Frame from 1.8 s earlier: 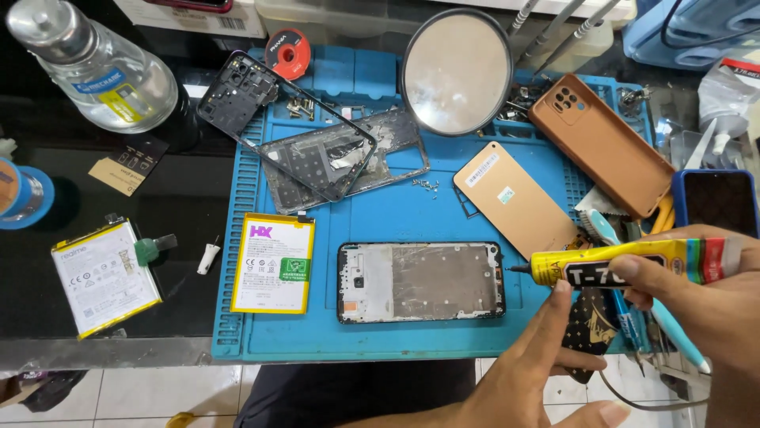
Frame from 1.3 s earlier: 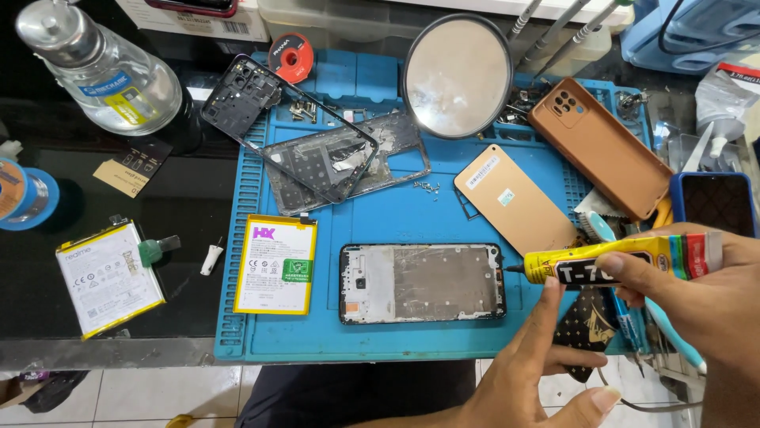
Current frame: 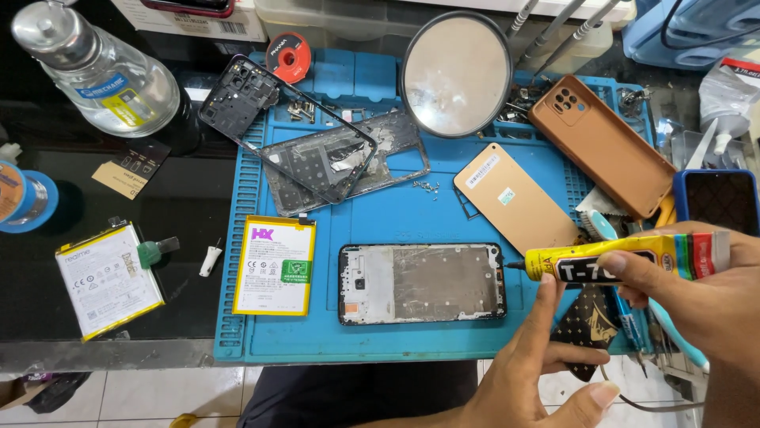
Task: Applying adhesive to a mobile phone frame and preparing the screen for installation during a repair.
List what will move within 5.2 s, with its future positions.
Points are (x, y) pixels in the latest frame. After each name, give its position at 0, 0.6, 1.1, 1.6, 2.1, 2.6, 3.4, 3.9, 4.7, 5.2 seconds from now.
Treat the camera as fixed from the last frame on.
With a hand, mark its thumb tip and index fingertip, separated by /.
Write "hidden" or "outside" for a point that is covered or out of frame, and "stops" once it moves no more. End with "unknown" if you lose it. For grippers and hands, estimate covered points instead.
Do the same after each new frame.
yellow T-7000 glue tube: (622, 262) (638, 273) (585, 267) (573, 269) (562, 275) (558, 276) (590, 280) (587, 274) (581, 270) (585, 266)
phone chassis with silver metal plate: (422, 283) (422, 283) (422, 283) (420, 278) (430, 297) (412, 295) (381, 261) stops
left hand: (603, 386)/(541, 271) (524, 385)/(523, 353) (327, 331)/(282, 250) (281, 300)/(293, 241) (284, 315)/(345, 273) (263, 308)/(341, 233) (213, 261)/(299, 183) (217, 259)/(304, 180) stops
right hand: (603, 249)/(619, 251) (676, 269)/(668, 263) (635, 274)/(583, 247) (616, 272)/(595, 261) (607, 274)/(589, 264) (604, 277)/(588, 271) (597, 264)/(608, 264) (592, 261)/(605, 256) (583, 258)/(595, 253) (589, 254)/(605, 248)

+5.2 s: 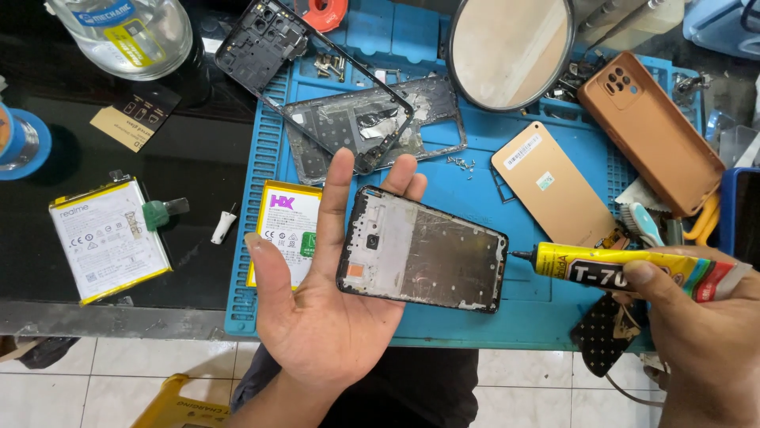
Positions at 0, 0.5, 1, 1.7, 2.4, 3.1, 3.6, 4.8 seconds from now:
yellow T-7000 glue tube: (627, 270) (627, 269) (628, 269) (628, 267) (630, 260) (629, 259) (630, 259) (583, 328)
phone chassis with silver metal plate: (422, 250) (422, 250) (423, 249) (424, 250) (424, 250) (423, 249) (423, 249) (442, 326)
left hand: (252, 240)/(349, 156) (251, 240)/(348, 157) (253, 241)/(349, 155) (253, 240)/(349, 156) (252, 238)/(349, 154) (252, 240)/(349, 155) (253, 239)/(348, 156) (314, 377)/(380, 290)
right hand: (635, 258)/(652, 253) (633, 256)/(653, 252) (634, 258)/(649, 251) (632, 254)/(651, 251) (634, 246)/(656, 243) (634, 242)/(655, 241) (634, 240)/(656, 240) (597, 324)/(621, 333)

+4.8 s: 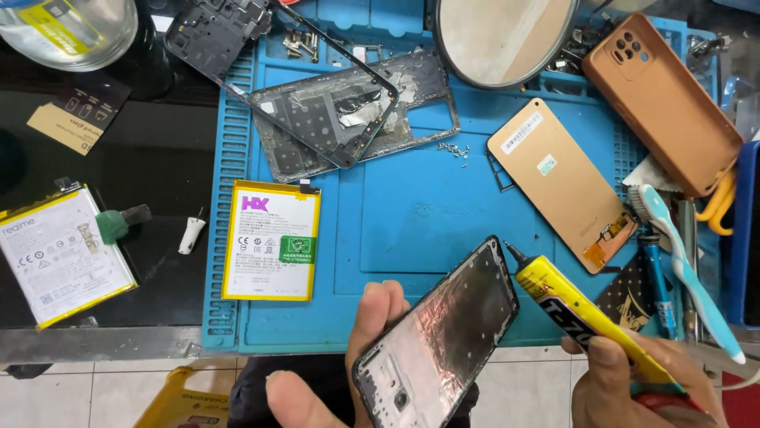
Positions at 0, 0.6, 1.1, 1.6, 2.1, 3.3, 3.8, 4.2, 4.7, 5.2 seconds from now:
yellow T-7000 glue tube: (590, 325) (589, 320) (588, 321) (586, 323) (589, 329) (592, 330) (599, 334) (665, 318) (744, 316) (713, 347)
phone chassis with silver metal plate: (437, 339) (441, 339) (439, 339) (438, 337) (437, 337) (439, 336) (438, 336) (440, 325) (444, 307) (467, 312)
left hand: (295, 402)/(366, 301) (320, 425)/(296, 347) outside/(294, 351) outside/(300, 357) outside/(304, 355) (302, 355)/(380, 278) (305, 394)/(296, 318) (307, 346)/(273, 283) (289, 332)/(279, 239) (251, 367)/(246, 249)
right hand: (606, 321)/(632, 329) (599, 304)/(625, 327) (593, 296)/(616, 323) (598, 309)/(631, 330) (605, 312)/(634, 330) (609, 310)/(642, 339) (614, 319)/(642, 332) (703, 318)/(711, 336) outside/(759, 350) outside/(724, 338)

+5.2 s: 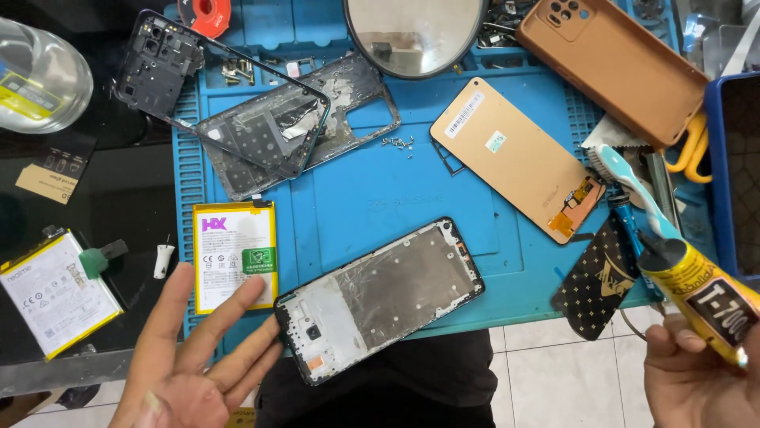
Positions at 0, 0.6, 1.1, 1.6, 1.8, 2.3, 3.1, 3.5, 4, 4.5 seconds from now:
yellow T-7000 glue tube: (707, 303) (519, 393) (387, 427) outside outside outside outside outside outside outside
phone chassis with silver metal plate: (380, 300) (382, 296) (382, 296) (382, 296) (382, 296) (359, 274) (348, 277) stops
left hand: (168, 374)/(188, 269) (296, 365)/(318, 345) outside/(414, 415) outside/(291, 404) outside/(277, 363) outside/(267, 369) (298, 420)/(312, 350) outside/(329, 415) outside/(431, 417) outside
right hand: outside/(722, 291) (554, 396)/(532, 382) outside/(424, 404) (566, 299)/(553, 225) (526, 277)/(508, 212) (493, 231)/(483, 170) (529, 309)/(476, 272) (521, 279)/(506, 249) (581, 295)/(575, 275) (568, 271)/(564, 244)

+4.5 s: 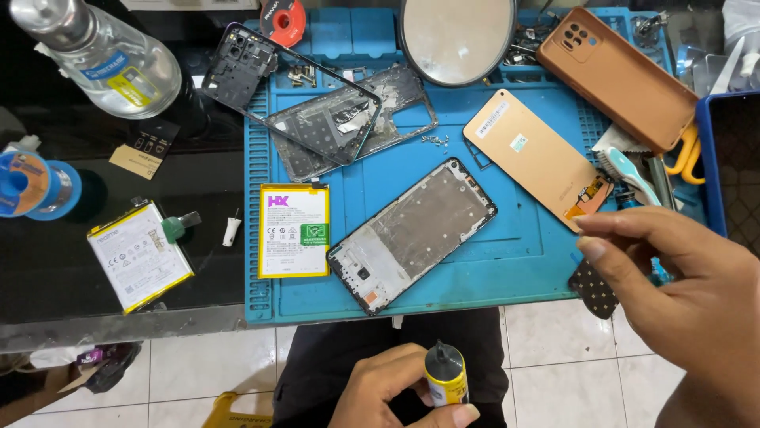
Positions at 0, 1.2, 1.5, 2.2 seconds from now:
yellow T-7000 glue tube: (446, 380) (359, 391) (398, 387) (451, 382)
small white glue cap with pin: (232, 231) (197, 256) (450, 318) (492, 326)
left hand: (476, 406)/(462, 389) (376, 411)/(376, 382) (420, 406)/(417, 367) (477, 401)/(462, 365)
right hand: (590, 239)/(586, 218) (201, 256)/(173, 251) (458, 322)/(444, 295) (504, 324)/(488, 303)

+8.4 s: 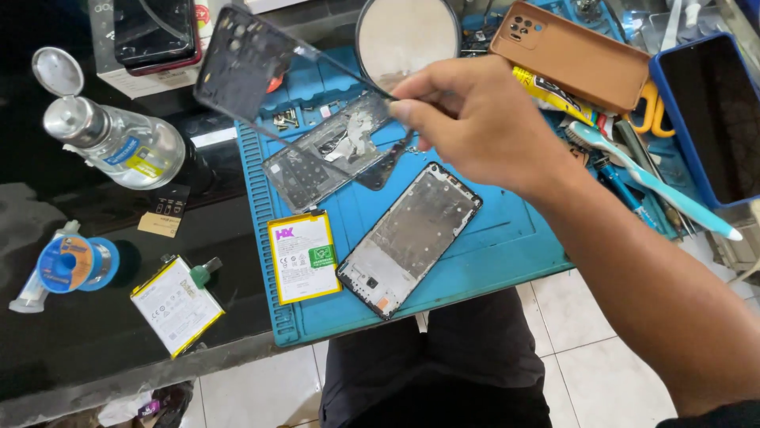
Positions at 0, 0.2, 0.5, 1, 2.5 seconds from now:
black hollow phone rear frame: (303, 95) (364, 81) (325, 247) (330, 267) (232, 230)
right hand: (398, 110)/(393, 107) (446, 159)/(455, 144) (422, 316)/(430, 307) (409, 350)/(426, 355) (527, 253)/(537, 227)

